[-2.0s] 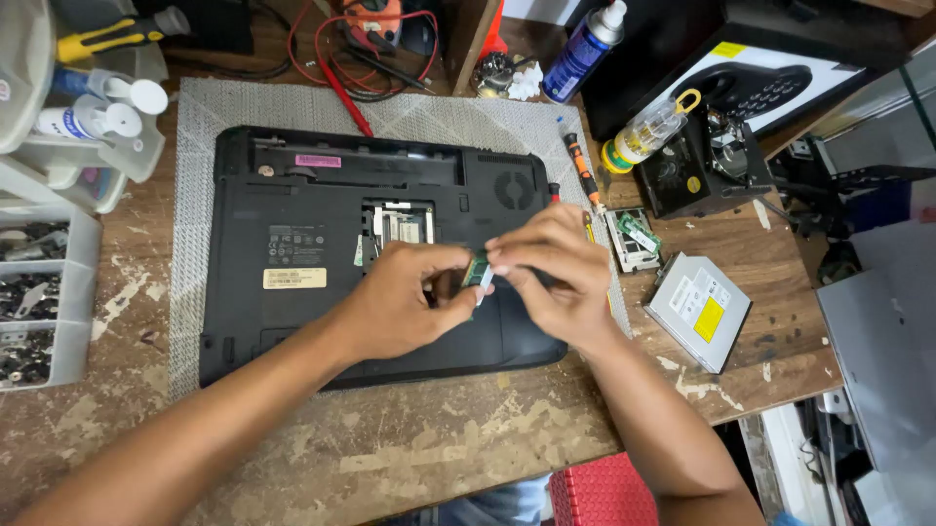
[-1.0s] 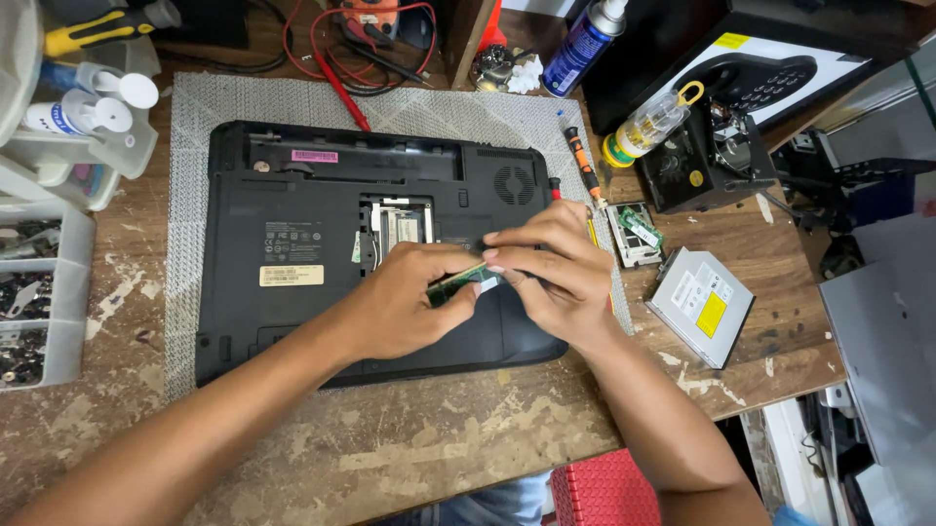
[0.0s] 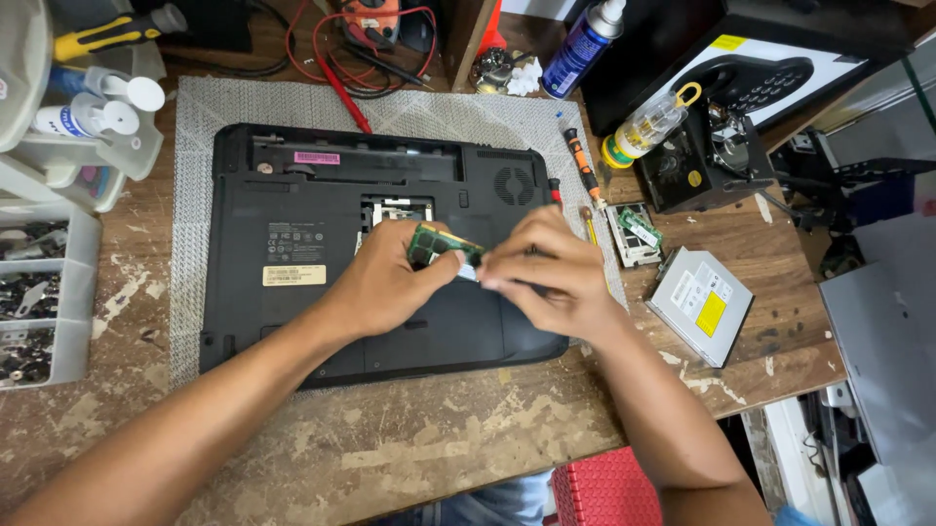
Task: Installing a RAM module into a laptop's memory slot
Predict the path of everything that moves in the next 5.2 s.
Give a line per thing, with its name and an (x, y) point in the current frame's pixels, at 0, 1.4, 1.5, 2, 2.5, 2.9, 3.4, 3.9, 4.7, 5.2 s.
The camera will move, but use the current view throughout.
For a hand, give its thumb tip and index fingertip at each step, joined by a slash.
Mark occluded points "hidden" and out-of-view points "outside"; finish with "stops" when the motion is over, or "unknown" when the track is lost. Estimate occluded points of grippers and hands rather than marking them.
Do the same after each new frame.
green RAM module with white label: (445, 251) (450, 262) (454, 265) (463, 281) (464, 261) (465, 233) (466, 239) (474, 250) stops
left hand: (456, 256)/(451, 277) (455, 261)/(450, 284) (465, 263)/(463, 288) (478, 291)/(472, 296) (464, 283)/(466, 261) (473, 266)/(472, 227) (476, 270)/(474, 237) (476, 278)/(478, 248) (472, 284)/(465, 261) (469, 275)/(474, 221)
right hand: (484, 280)/(475, 282) (485, 263)/(480, 264) (481, 266)/(475, 266) (474, 278)/(467, 280) (538, 248)/(534, 238) (487, 260)/(482, 258) (498, 248)/(486, 252) (511, 259)/(496, 256) (496, 253)/(481, 256) (508, 250)/(497, 249)

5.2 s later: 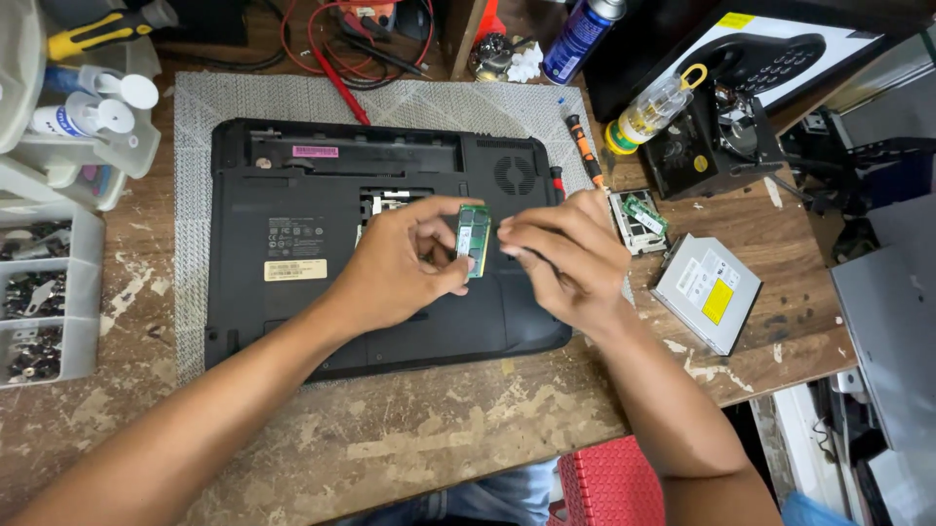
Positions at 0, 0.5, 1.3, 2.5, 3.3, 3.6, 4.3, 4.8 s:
green RAM module with white label: (472, 241) (479, 255) (478, 255) (475, 247) (465, 226) stops
left hand: (471, 268)/(475, 214) (469, 283)/(482, 222) (469, 280)/(485, 223) (467, 251)/(477, 214) (454, 226)/(467, 194) stops
right hand: (508, 242)/(497, 241) (505, 238)/(496, 238) (519, 229)/(513, 227) (502, 241)/(491, 237) (488, 258)/(476, 259) (492, 249)/(483, 249) (460, 276)/(450, 279) (479, 266)/(469, 269)

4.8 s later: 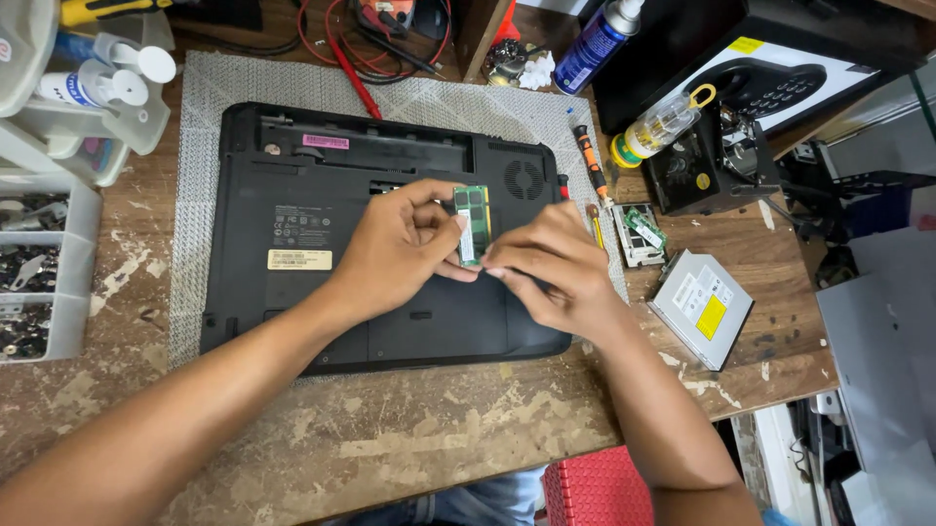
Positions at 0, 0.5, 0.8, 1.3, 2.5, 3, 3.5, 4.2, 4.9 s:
green RAM module with white label: (472, 225) (483, 260) (476, 260) (483, 286) (474, 277) (475, 274) (479, 268) (478, 259) (481, 254)
left hand: (466, 223)/(475, 197) (469, 269)/(495, 230) (467, 256)/(492, 233) (483, 281)/(496, 262) (479, 271)/(483, 259) (481, 278)/(492, 251) (477, 277)/(489, 245) (481, 272)/(479, 243) (487, 266)/(479, 234)
right hand: (490, 266)/(479, 268) (528, 231)/(522, 229) (530, 229)/(530, 225) (504, 254)/(498, 251) (497, 242)/(488, 244) (493, 255)/(480, 258) (487, 267)/(475, 264) (503, 247)/(496, 244) (508, 248)/(496, 249)

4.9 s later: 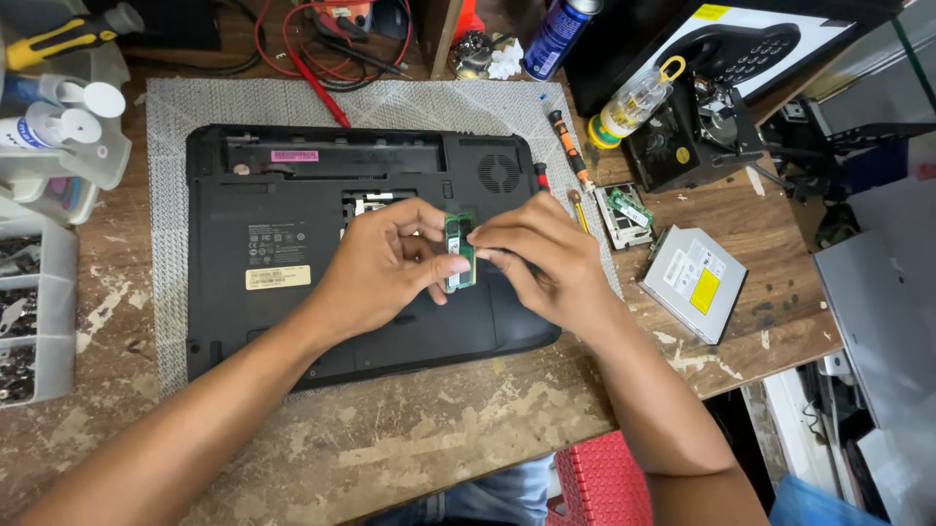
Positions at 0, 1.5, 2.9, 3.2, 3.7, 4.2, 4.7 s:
green RAM module with white label: (459, 253) (466, 254) (467, 273) (466, 275) (460, 275) (465, 292) (442, 253)
left hand: (466, 264)/(456, 232) (458, 256)/(468, 233) (461, 270)/(476, 249) (462, 273)/(478, 251) (453, 276)/(470, 249) (456, 292)/(473, 265) (450, 264)/(463, 234)
right hand: (480, 246)/(468, 248) (478, 253)/(473, 259) (478, 249)/(470, 256) (481, 251)/(472, 261) (482, 244)/(466, 250) (483, 260)/(473, 268) (502, 257)/(494, 259)

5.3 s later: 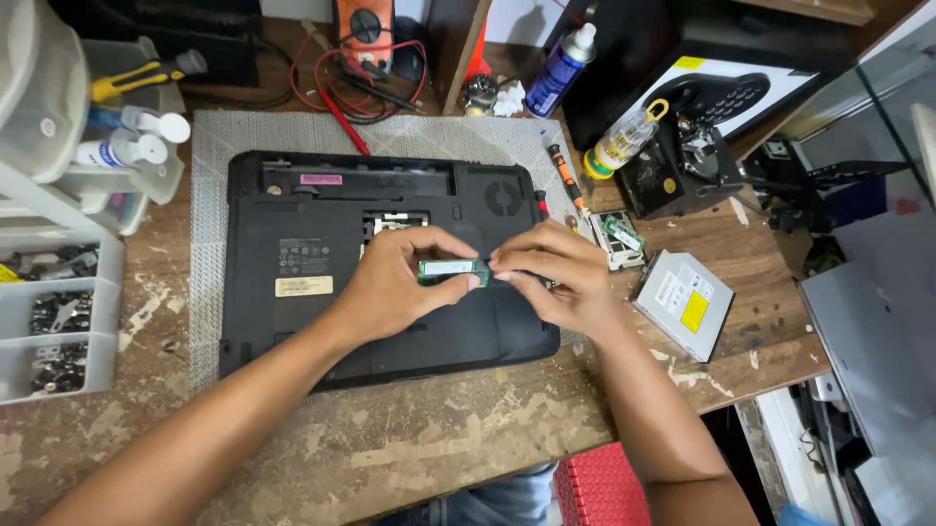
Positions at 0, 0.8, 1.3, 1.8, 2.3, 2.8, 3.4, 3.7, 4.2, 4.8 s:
green RAM module with white label: (453, 272) (452, 264) (470, 275) (444, 255) (394, 276) (362, 303) (359, 303) (353, 302) (355, 301) (364, 305)
left hand: (472, 278)/(477, 247) (463, 286)/(464, 209) (466, 302)/(477, 233) (438, 269)/(462, 213) (412, 286)/(414, 266) (383, 306)/(390, 301) (374, 310)/(388, 313) (379, 309)/(390, 314) (374, 310)/(393, 310) (375, 318)/(398, 309)
right hand: (496, 267)/(492, 272) (483, 265)/(478, 270) (490, 249)/(485, 249) (485, 241)/(483, 239) (417, 270)/(413, 273) (384, 283)/(375, 291) (399, 288)/(393, 288) (399, 306)/(382, 313) (391, 310)/(380, 315) (405, 301)/(397, 306)

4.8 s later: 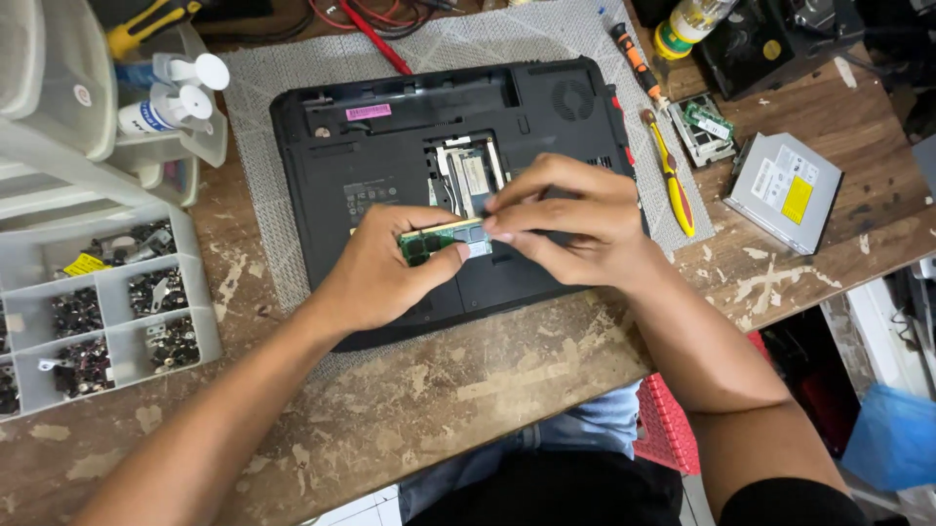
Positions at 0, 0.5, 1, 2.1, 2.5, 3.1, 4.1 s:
green RAM module with white label: (445, 243) (444, 237) (454, 231) (472, 229) (474, 233) (464, 224) (459, 217)
left hand: (458, 255)/(480, 242) (460, 247)/(487, 209) (484, 272)/(486, 189) (487, 284)/(475, 186) (490, 290)/(476, 191) (489, 286)/(462, 185) (487, 278)/(455, 177)
right hand: (495, 231)/(489, 238) (493, 240)/(480, 247) (475, 231)/(466, 234) (487, 220)/(486, 201) (481, 237)/(476, 223) (485, 263)/(470, 250) (494, 253)/(485, 244)

